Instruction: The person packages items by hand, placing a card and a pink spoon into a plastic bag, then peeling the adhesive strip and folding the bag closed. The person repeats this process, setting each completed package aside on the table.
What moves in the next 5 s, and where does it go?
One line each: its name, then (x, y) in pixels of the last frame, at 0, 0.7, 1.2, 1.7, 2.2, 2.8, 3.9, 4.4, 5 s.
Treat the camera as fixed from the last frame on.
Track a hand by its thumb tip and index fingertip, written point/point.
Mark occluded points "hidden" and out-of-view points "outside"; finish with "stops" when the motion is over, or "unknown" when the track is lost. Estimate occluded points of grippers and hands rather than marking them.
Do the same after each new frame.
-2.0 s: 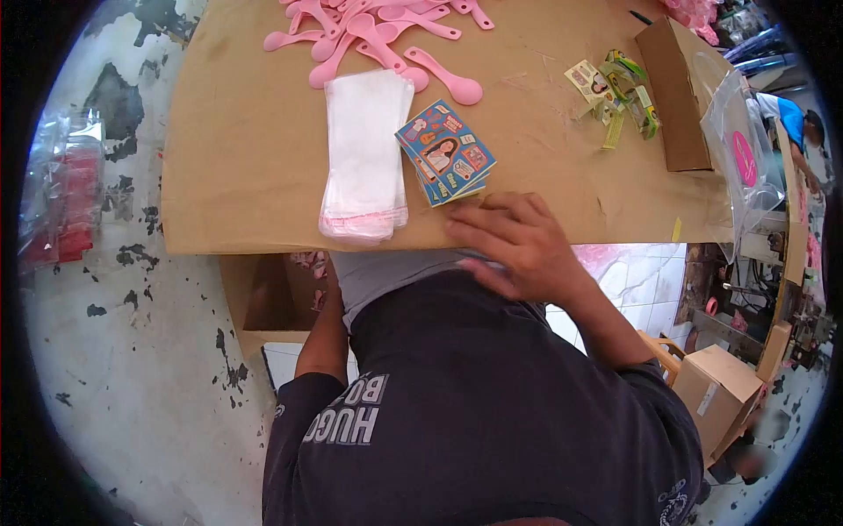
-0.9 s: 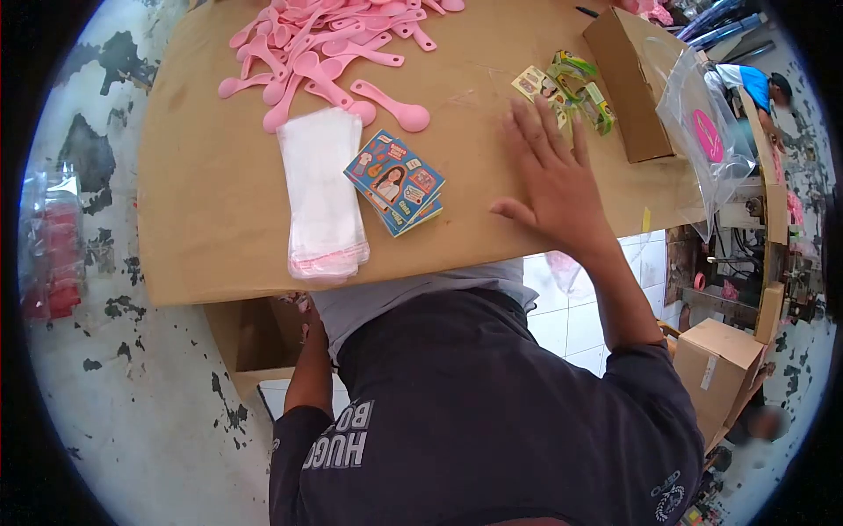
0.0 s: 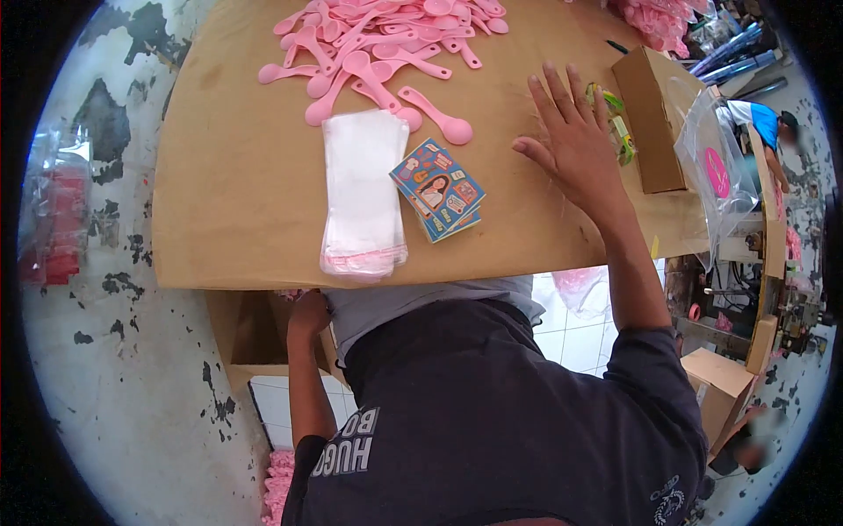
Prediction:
blue illustrated card: (436, 187) (436, 187) (436, 187) (436, 187) (441, 175) (375, 202) (427, 200) (431, 203) (471, 175)
clear plastic bag: hidden hidden hidden (369, 195) (345, 196) (317, 192) (350, 194) (350, 194) (326, 192)
left hand: (323, 310)/(319, 304) (384, 391)/(399, 355) (498, 459)/(527, 256) (362, 190)/(342, 207) (333, 186)/(321, 199) (311, 185)/(322, 179) outside unknown
right hand: (507, 148)/(519, 85) (547, 218)/(553, 152) (536, 474)/(523, 364) (524, 161)/(533, 143) (451, 176)/(472, 181) (410, 202)/(411, 190) (456, 210)/(460, 192) (466, 215)/(469, 197) (496, 185)/(492, 171)

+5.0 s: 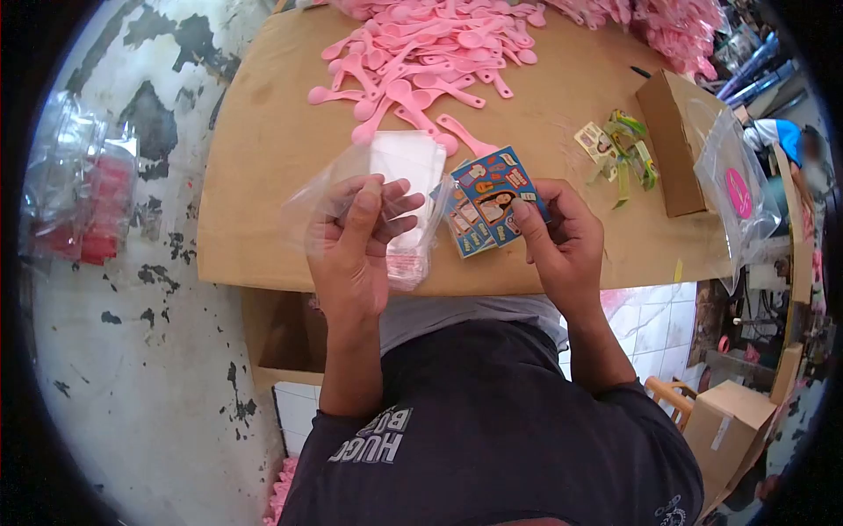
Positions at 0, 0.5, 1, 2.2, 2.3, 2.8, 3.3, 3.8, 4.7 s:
blue illustrated card: (498, 195) (440, 213) (451, 214) (478, 303) (460, 278) (295, 164) (278, 145) (289, 174) (394, 139)
clear plastic bag: (369, 204) (335, 181) (358, 175) (441, 235) (435, 224) (377, 178) (326, 170) (325, 182) (405, 167)
pink plastic spoon: (468, 138) (468, 138) (468, 138) (468, 138) (468, 138) (468, 138) (470, 140) (517, 130) (421, 184)
left hand: (359, 190)/(369, 170) (364, 185)/(366, 164) (398, 178)/(405, 153) (429, 217)/(392, 145) (422, 197)/(395, 130) (365, 147)/(387, 115) (292, 133)/(320, 122) (287, 152)/(311, 135) (349, 127)/(387, 100)
right hand: (519, 203)/(516, 191) (489, 210)/(483, 203) (477, 214)/(469, 199) (488, 253)/(486, 246) (479, 248)/(481, 242) (406, 178)/(432, 150) (463, 128)/(458, 104) (503, 101)/(494, 76) (475, 188)/(468, 161)

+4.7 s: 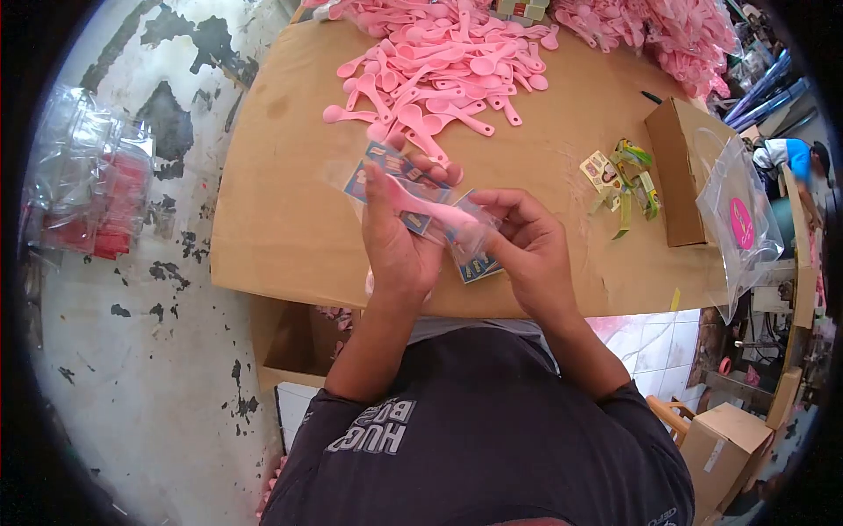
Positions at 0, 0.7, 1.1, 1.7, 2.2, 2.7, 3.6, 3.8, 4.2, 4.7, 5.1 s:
blue illustrated card: (399, 191) (406, 200) (466, 215) (458, 240) (492, 261) (489, 260) (455, 244) (454, 233) (468, 230) (457, 246) (466, 234)
clear plastic bag: (412, 199) (414, 212) (485, 245) (461, 225) (491, 241) (487, 243) (458, 233) (457, 228) (470, 230) (460, 246) (467, 234)
pink plastic spoon: (428, 209) (402, 180) (468, 205) hidden hidden hidden hidden hidden hidden hidden hidden
left hand: (360, 164)/(397, 135) (398, 157)/(423, 137) (430, 161)/(474, 154) (465, 205)/(450, 152) (491, 241)/(490, 176) (494, 230)/(484, 175) (458, 219)/(458, 191) (454, 205)/(455, 189) (442, 206)/(448, 188) (424, 229)/(424, 215) (460, 241)/(456, 211)
right hand: (476, 225)/(471, 196) (494, 251)/(484, 231) (492, 215)/(473, 198) (495, 178)/(502, 143) (514, 165)/(520, 150) (513, 190)/(515, 168) (610, 136)/(607, 130) (588, 171)/(583, 167) (498, 199)/(492, 189) (497, 204)/(490, 207) (491, 208)/(510, 181)

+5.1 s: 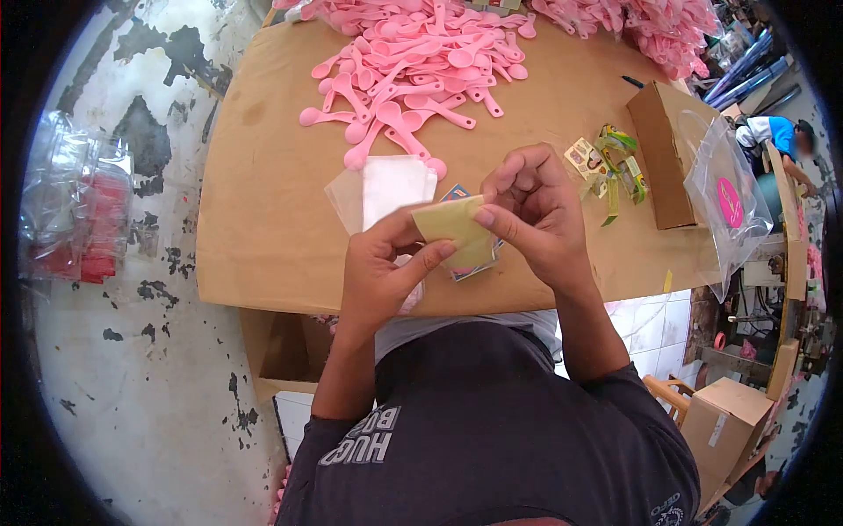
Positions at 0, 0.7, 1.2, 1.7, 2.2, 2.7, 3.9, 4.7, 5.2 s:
blue illustrated card: (456, 233) (302, 212) stops
clear plastic bag: (456, 233) (299, 208) stops
blue illustrated card: hidden (465, 216) (509, 193) (448, 229) (435, 243) (437, 236) (414, 239) (357, 224) (307, 241)
clear plastic bag: hidden (370, 229) (337, 215) (336, 238) (328, 227) (374, 226) (409, 237) (366, 229) (313, 244)
left hand: (449, 240)/(443, 209) (313, 240)/(313, 238) (353, 219)/(339, 213) (338, 217)/(336, 207) (344, 217)/(340, 203) (394, 210)/(394, 196) (369, 196)/(330, 139) (334, 182)/(350, 157) (270, 218)/(284, 187)
right hand: (480, 205)/(498, 176) (472, 220)/(493, 215) (511, 199)/(514, 194) (457, 240)/(454, 224) (441, 245)/(437, 231) (454, 243)/(447, 231) (439, 236)/(446, 233) (449, 250)/(444, 247) (455, 120)/(457, 107)

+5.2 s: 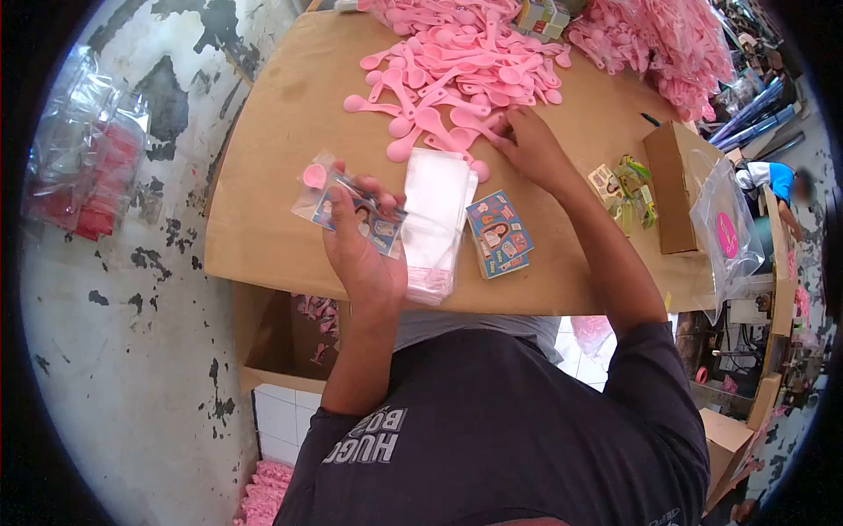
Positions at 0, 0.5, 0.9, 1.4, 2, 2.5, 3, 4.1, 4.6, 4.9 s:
blue illustrated card: (358, 217) (358, 194) (378, 183) (416, 208) (443, 205) (508, 218) (481, 245) (476, 235) (497, 242) (508, 250)
clear plastic bag: (366, 220) (370, 197) (389, 186) (432, 217) (454, 226) (509, 207) (486, 227) (479, 229) (499, 241) (509, 250)
pink plastic spoon: hidden (538, 143) (475, 231) (421, 202) (436, 192) hidden hidden hidden hidden hidden
left hand: (329, 185)/(341, 160) (325, 166)/(338, 141) (346, 155)/(363, 130) (369, 172)/(399, 146) (432, 159)/(459, 143) (473, 179)/(493, 154) (493, 217)/(489, 167) (480, 211)/(481, 194) (464, 213)/(472, 203) (472, 220)/(475, 206)
right hand: (496, 131)/(499, 119) (549, 155)/(555, 150) (509, 249)/(504, 237) (464, 237)/(472, 212) (521, 219)/(517, 187) (521, 211)/(533, 158) (521, 183)/(530, 158) (531, 206)/(525, 193) (530, 205)/(518, 202) (543, 216)/(536, 217)

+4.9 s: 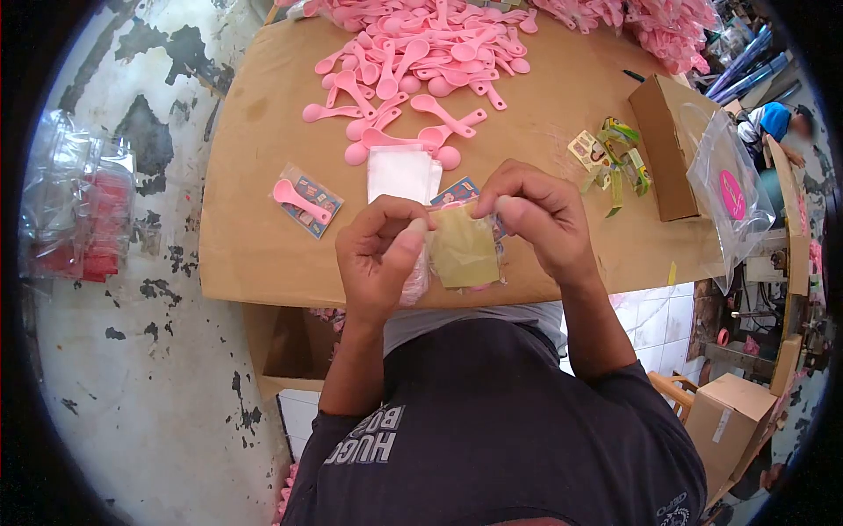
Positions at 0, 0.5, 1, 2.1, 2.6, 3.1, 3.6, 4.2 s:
blue illustrated card: (464, 246) (391, 200) (305, 183) stops
clear plastic bag: (465, 246) (392, 200) (303, 179) stops
pink plastic spoon: hidden (379, 195) (300, 177) stops
blue illustrated card: (454, 231) (454, 231) (460, 219) (407, 207) (386, 233) (431, 213) (393, 233) (376, 205)
clear plastic bag: hidden hidden (395, 222) (381, 225) (341, 236) (334, 224) (341, 216) (392, 201)
left hand: (419, 220)/(419, 205) (383, 217)/(372, 186) (365, 220)/(354, 218) (349, 218)/(354, 219) (317, 213)/(318, 197) (327, 209)/(330, 202) (352, 200)/(352, 182) (408, 205)/(401, 180)
right hand: (494, 206)/(487, 207) (458, 211)/(466, 173) (476, 222)/(496, 211) (447, 205)/(455, 223) (417, 218)/(432, 232) (466, 206)/(463, 199) (432, 222)/(428, 216) (432, 198)/(435, 184)

